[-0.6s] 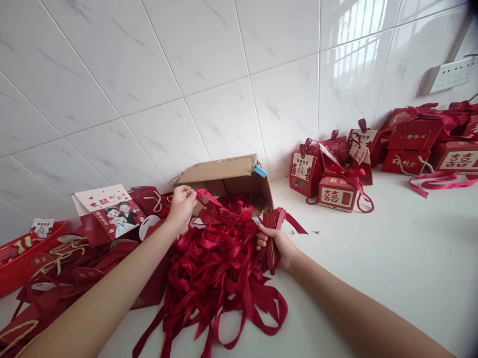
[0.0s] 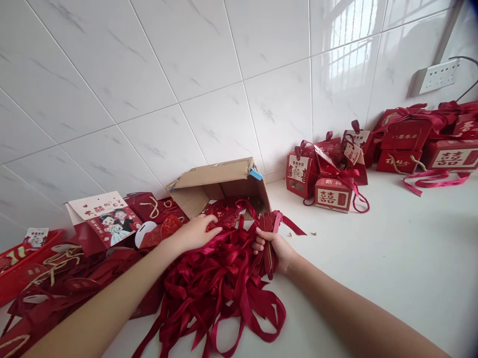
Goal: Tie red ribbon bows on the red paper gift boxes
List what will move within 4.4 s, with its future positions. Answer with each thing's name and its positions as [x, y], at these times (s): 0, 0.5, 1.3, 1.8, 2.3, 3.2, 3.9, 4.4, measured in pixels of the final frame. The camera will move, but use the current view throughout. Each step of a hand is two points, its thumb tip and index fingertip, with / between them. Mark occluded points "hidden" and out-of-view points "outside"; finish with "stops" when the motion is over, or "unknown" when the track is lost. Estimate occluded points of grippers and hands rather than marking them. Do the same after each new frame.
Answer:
pile of red satin ribbons: [213, 278] [205, 296] [204, 298] [214, 280] stops
left hand: [221, 230]/[220, 225] [240, 265]/[235, 272] [239, 271]/[236, 278] [231, 211]/[230, 213] [244, 221]/[242, 224] [230, 204]/[229, 202] [232, 206]/[229, 207] [241, 209]/[235, 206]

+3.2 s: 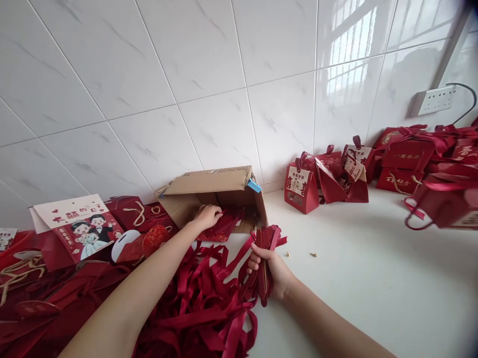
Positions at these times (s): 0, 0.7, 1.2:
left hand: [224, 214]/[223, 211] [226, 217]/[223, 217] [236, 220]/[229, 216]

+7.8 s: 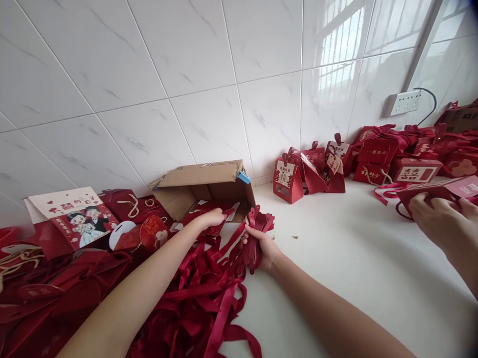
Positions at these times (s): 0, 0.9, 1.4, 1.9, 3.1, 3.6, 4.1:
bundle of dark red handle strips: hidden [261, 226] [256, 225] [256, 231] hidden [257, 238] [262, 233]
left hand: [230, 215]/[228, 214] [255, 239]/[249, 216] [244, 234]/[249, 229] [245, 235]/[250, 228] [204, 203]/[206, 198] [252, 244]/[259, 248] [254, 245]/[247, 239]

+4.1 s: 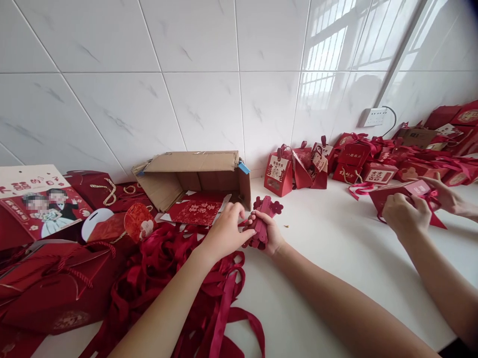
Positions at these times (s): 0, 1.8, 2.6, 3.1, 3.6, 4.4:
bundle of dark red handle strips: [261, 221] [260, 217] [253, 220] [249, 224] [243, 239] [242, 234]
left hand: [255, 231]/[248, 226] [263, 233]/[251, 240] [241, 221]/[248, 218] [251, 217]/[256, 218] unknown
right hand: [257, 209]/[250, 210] [253, 209]/[253, 216] [238, 225]/[242, 220] [240, 226]/[243, 230] [233, 252]/[228, 249] [247, 210]/[251, 214]

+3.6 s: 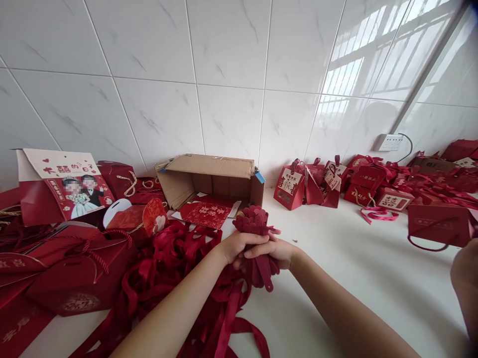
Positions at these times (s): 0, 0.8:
right hand: [246, 256]/[239, 253] [262, 217]/[264, 222]

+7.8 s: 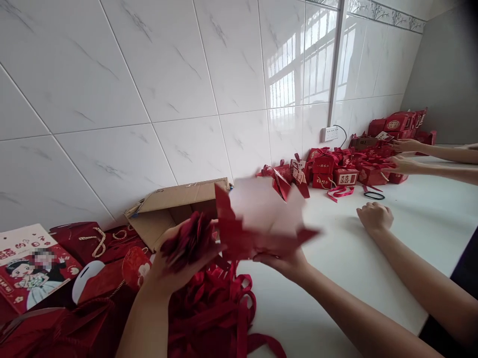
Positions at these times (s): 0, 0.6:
bundle of dark red handle strips: [190, 243] [205, 231]
left hand: [219, 237]/[215, 225] [221, 224]/[216, 218]

